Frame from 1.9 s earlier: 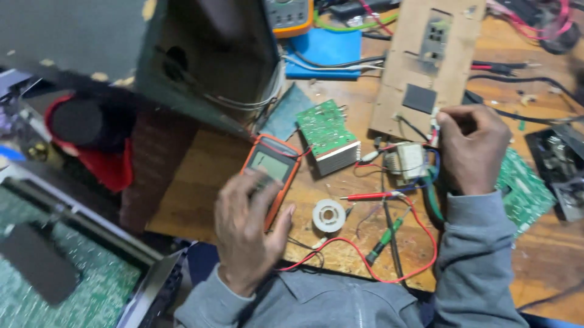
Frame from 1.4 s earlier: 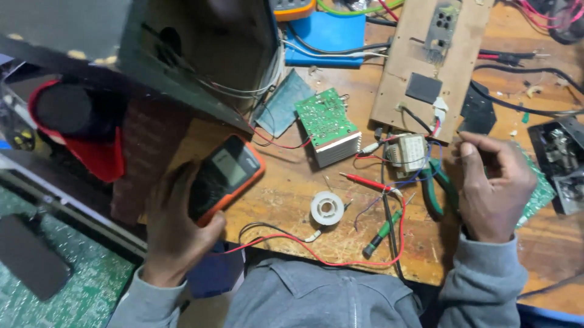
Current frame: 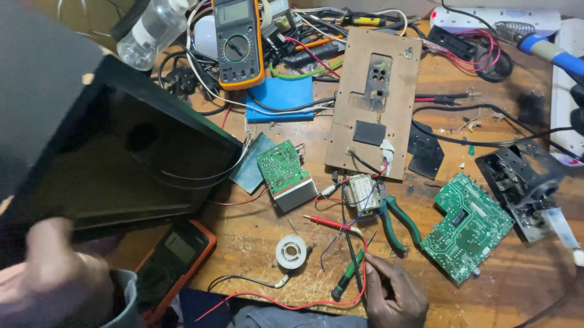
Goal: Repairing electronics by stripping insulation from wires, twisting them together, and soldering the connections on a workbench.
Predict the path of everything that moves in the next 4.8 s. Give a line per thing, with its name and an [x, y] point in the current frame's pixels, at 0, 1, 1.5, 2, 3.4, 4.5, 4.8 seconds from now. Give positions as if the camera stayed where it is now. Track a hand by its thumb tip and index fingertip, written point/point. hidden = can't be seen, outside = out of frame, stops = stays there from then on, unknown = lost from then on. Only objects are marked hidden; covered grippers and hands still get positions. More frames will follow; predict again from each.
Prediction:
red-orange digital multimeter: [172, 264] [189, 255] [187, 258] [181, 259] [173, 275] stops
yellow-orange and grey multimeter: [238, 41] [227, 39] [226, 42] [230, 72] stops
roll of masking tape: hidden hidden hidden [286, 14] [328, 271] [311, 272] [310, 268]
right hand: [371, 265]/[368, 254] [284, 26]/[263, 4] [280, 21]/[259, 8] [283, 20]/[308, 31] [355, 302]/[371, 325] [335, 297]/[342, 278] [343, 308]/[345, 306]

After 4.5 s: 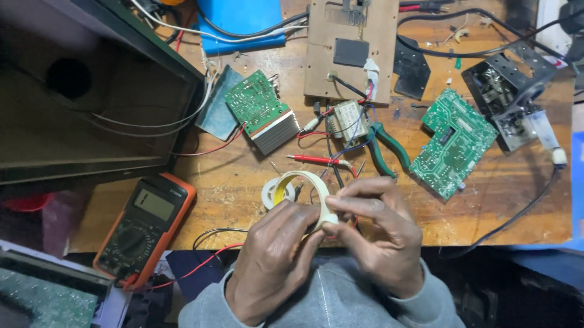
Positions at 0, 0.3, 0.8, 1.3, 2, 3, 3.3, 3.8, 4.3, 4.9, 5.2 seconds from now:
roll of masking tape: [303, 199] [302, 193] [289, 205] [232, 196] [235, 171] stops
left hand: [325, 228]/[324, 215] [320, 223]/[309, 222] [314, 234]/[312, 223] [248, 203]/[250, 208] [331, 184]/[335, 171] [332, 185]/[324, 179] [332, 191]/[332, 183] [315, 181]/[318, 184] [319, 184]/[320, 187] [325, 189]/[325, 188] [293, 194]/[299, 184]
right hand: [331, 221]/[336, 200] [342, 229]/[344, 227] [321, 236]/[322, 213] [316, 274]/[303, 263] [347, 187]/[351, 179] [340, 190]/[344, 182] [340, 189]/[342, 177] [327, 185]/[336, 161] [334, 182]/[338, 165] [335, 190]/[339, 182] [336, 184]/[345, 184]

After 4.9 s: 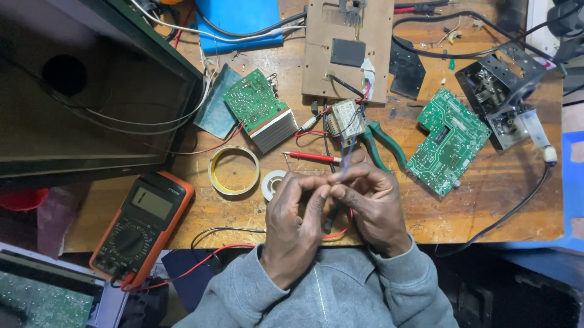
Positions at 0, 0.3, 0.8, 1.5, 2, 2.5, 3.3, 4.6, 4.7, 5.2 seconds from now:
roll of masking tape: [235, 170] [235, 170] [237, 166] [330, 187] [309, 189] [302, 202] [282, 194] [231, 162] stops
left hand: [325, 188]/[326, 186] [294, 192]/[299, 182] [244, 195]/[244, 186] [311, 222]/[314, 200] [317, 226]/[326, 218] [322, 237]/[323, 214] [301, 225]/[309, 200] [327, 168]/[316, 147] [327, 164]/[324, 152] [336, 176]/[340, 166]
right hand: [335, 188]/[339, 181] [336, 183]/[344, 183] [333, 182]/[360, 150] [327, 225]/[356, 193] [330, 208]/[336, 189] [334, 210]/[338, 207] [316, 223]/[321, 199] [346, 181]/[355, 171] [347, 175]/[352, 170] [344, 166]/[346, 163]

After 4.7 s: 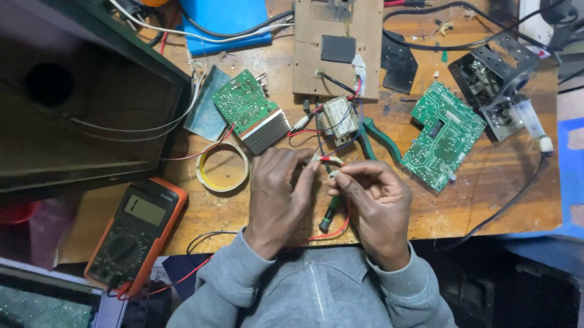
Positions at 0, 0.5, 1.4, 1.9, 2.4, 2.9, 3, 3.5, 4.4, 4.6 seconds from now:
left hand: [318, 166]/[315, 153] [327, 178]/[331, 167] [325, 170]/[327, 172] [320, 169]/[323, 175] [325, 182]/[323, 174] [326, 183]/[327, 179] [326, 183]/[327, 181] [322, 190]/[329, 184] [282, 209]/[276, 223] [273, 201]/[269, 211]
right hand: [339, 175]/[344, 170] [335, 167]/[338, 163] [335, 172]/[349, 167] [330, 173]/[332, 165] [338, 171]/[334, 171] [339, 170]/[337, 173] [337, 170]/[336, 172] [339, 169]/[335, 173] [337, 174]/[339, 165] [383, 121]/[384, 117]

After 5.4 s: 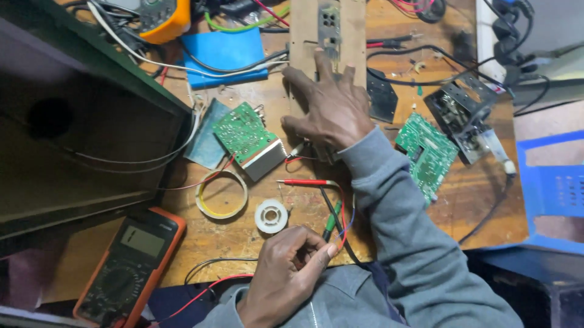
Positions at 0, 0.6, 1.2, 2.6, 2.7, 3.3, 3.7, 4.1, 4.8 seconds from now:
brown wooden speaker panel: [328, 46] [381, 46] [339, 42] [329, 48] stops
green circuit board with heatsink: [249, 141] [249, 141] [249, 141] [266, 164] [267, 161] [262, 157] stops
white two-core cable: [224, 74] [224, 74] [224, 74] [224, 74] [224, 74] [224, 74] [224, 74] [226, 77] [247, 27]
left hand: [334, 248]/[324, 258] [327, 250]/[316, 259] [328, 252]/[317, 259] [314, 241]/[305, 249] [315, 242]/[305, 249] [316, 240]/[308, 250] [315, 237]/[308, 246] [313, 240]/[307, 248] [307, 242]/[306, 245]
right hand: [284, 124]/[286, 75] [397, 94]/[390, 27] [327, 98]/[315, 59] [230, 124]/[215, 110] [241, 128]/[229, 123] [272, 2]/outside [263, 1]/outside [248, 54]/[244, 52] [293, 58]/[287, 47]

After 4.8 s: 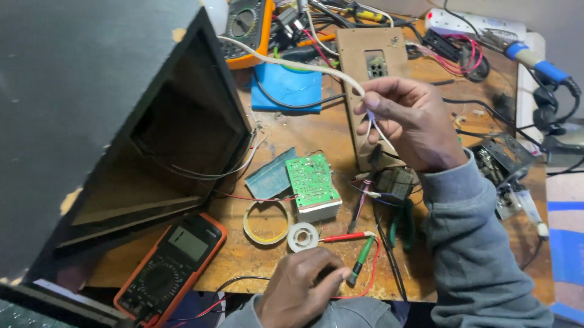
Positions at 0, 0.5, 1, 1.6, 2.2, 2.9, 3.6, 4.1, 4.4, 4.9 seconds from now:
green-handled pliers: [401, 221] [401, 221] [401, 221] [401, 221] [402, 216] [522, 252] [332, 247] [337, 247] [334, 246] [361, 224]
white two-core cable: [328, 72] [346, 175] [367, 196] [346, 189] [323, 216] [332, 225] [332, 227] [328, 219] [328, 219] [349, 191]
left hand: [348, 270]/[344, 273] [348, 216]/[345, 201] [345, 218]/[343, 203] [333, 214]/[328, 206] [290, 219]/[292, 220] [304, 230]/[305, 205] [315, 256]/[311, 229] [314, 253]/[314, 232] [316, 255]/[317, 235] [297, 252]/[307, 225]
right hand: [365, 104]/[358, 92] [371, 198]/[354, 153] [367, 178]/[362, 156] [348, 253]/[348, 251] [384, 226]/[405, 234] [523, 276]/[508, 258] [337, 263]/[327, 248] [344, 259]/[336, 249] [340, 257]/[329, 241] [353, 237]/[361, 240]

